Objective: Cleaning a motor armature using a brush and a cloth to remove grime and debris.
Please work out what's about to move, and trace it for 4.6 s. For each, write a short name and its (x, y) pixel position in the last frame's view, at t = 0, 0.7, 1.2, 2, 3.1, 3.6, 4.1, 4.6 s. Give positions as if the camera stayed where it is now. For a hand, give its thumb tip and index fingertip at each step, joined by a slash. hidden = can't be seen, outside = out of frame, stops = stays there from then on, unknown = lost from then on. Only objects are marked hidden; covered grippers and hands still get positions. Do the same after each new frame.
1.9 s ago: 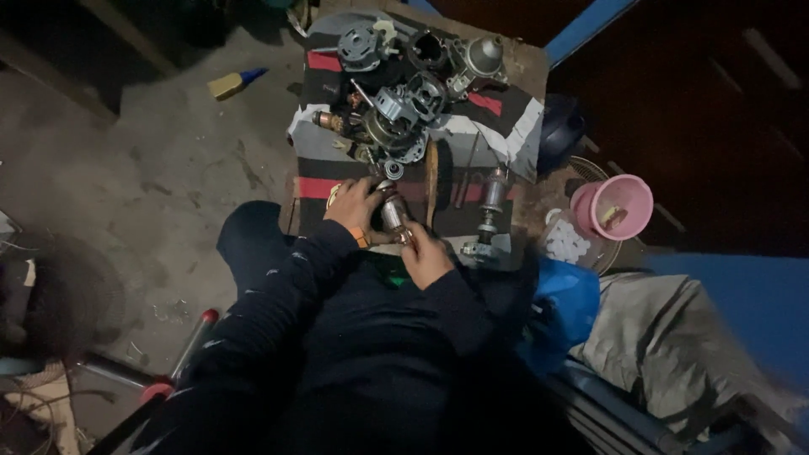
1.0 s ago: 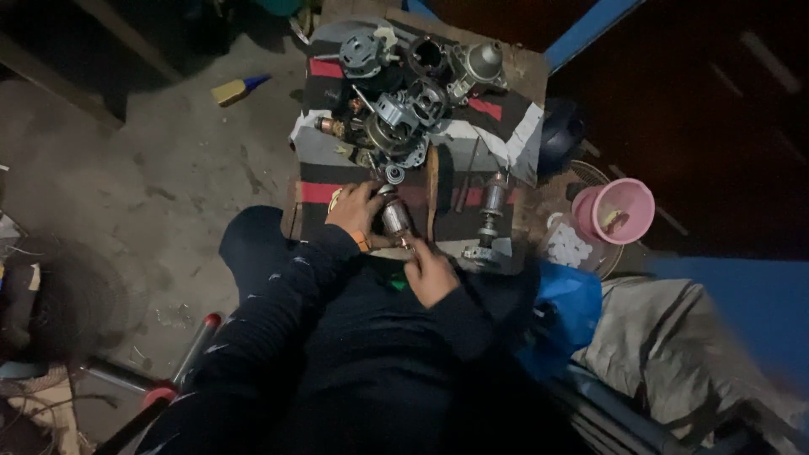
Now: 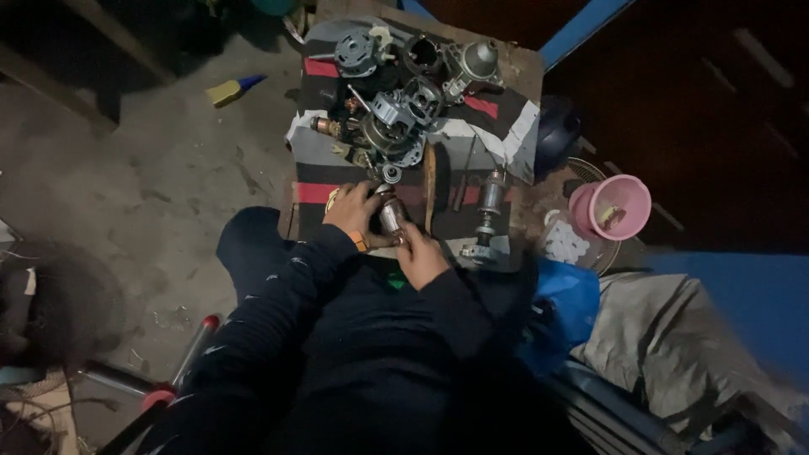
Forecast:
right hand: (402, 247)/(398, 223) (409, 257)/(405, 233) (413, 262)/(407, 238) (410, 259)/(405, 234) (410, 253)/(404, 228) (409, 256)/(404, 232) (404, 245)/(399, 223) (407, 254)/(402, 230)

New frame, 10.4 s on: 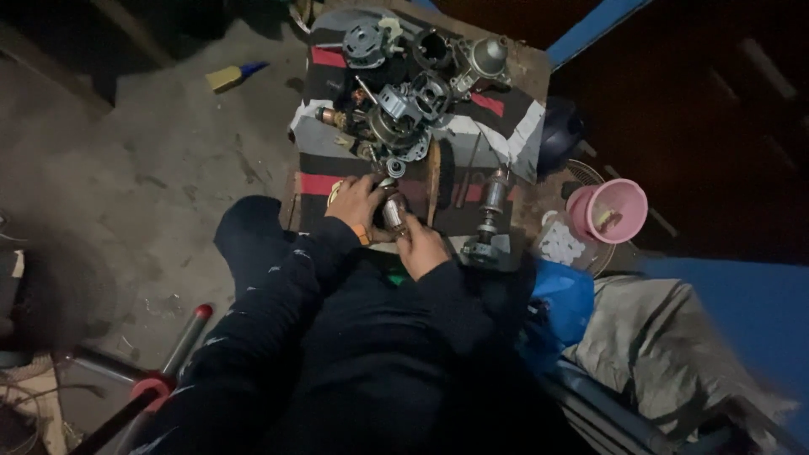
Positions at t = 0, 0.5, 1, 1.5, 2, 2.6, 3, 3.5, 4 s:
wooden-handled brush: (436, 174) (436, 174) (436, 174) (436, 179) (442, 180) (451, 226) (468, 158) (439, 169) (439, 169)
small red-handled blade tool: hidden hidden hidden hidden (457, 210) (439, 257) (434, 254) (456, 216) (440, 221)
left hand: (391, 244)/(383, 195) (390, 243)/(383, 196) (389, 242)/(382, 194) (386, 244)/(381, 196) (390, 241)/(380, 197) (390, 246)/(380, 200) (385, 240)/(378, 195) (387, 244)/(376, 197) (393, 224)/(381, 197)
right hand: (404, 240)/(403, 218) (412, 254)/(408, 233) (410, 255)/(405, 232) (442, 229)/(452, 201) (441, 223)/(445, 226) (454, 260)/(456, 257) (452, 205)/(461, 185) (438, 231)/(458, 217) (433, 234)/(437, 217)

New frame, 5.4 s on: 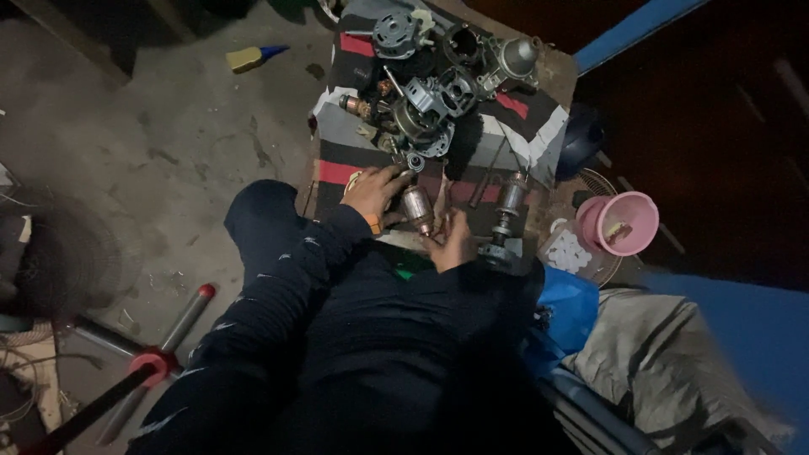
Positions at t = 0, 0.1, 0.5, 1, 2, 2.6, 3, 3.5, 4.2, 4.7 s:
small red-handled blade tool: (447, 225) (447, 225) (443, 225) (439, 224) (438, 235) (432, 244) (430, 243) (427, 244) (427, 244) (424, 237)
left hand: (405, 223)/(409, 178) (407, 222)/(407, 185) (405, 199)/(414, 188) (408, 227)/(404, 186) (411, 236)/(396, 188) stops
right hand: (426, 240)/(447, 212) (440, 238)/(458, 212) (428, 226)/(448, 216) (415, 229)/(438, 213) (438, 226)/(437, 214) (432, 238)/(425, 232) (432, 237)/(424, 241) (428, 233)/(418, 255) (432, 233)/(421, 263) (427, 228)/(416, 248)

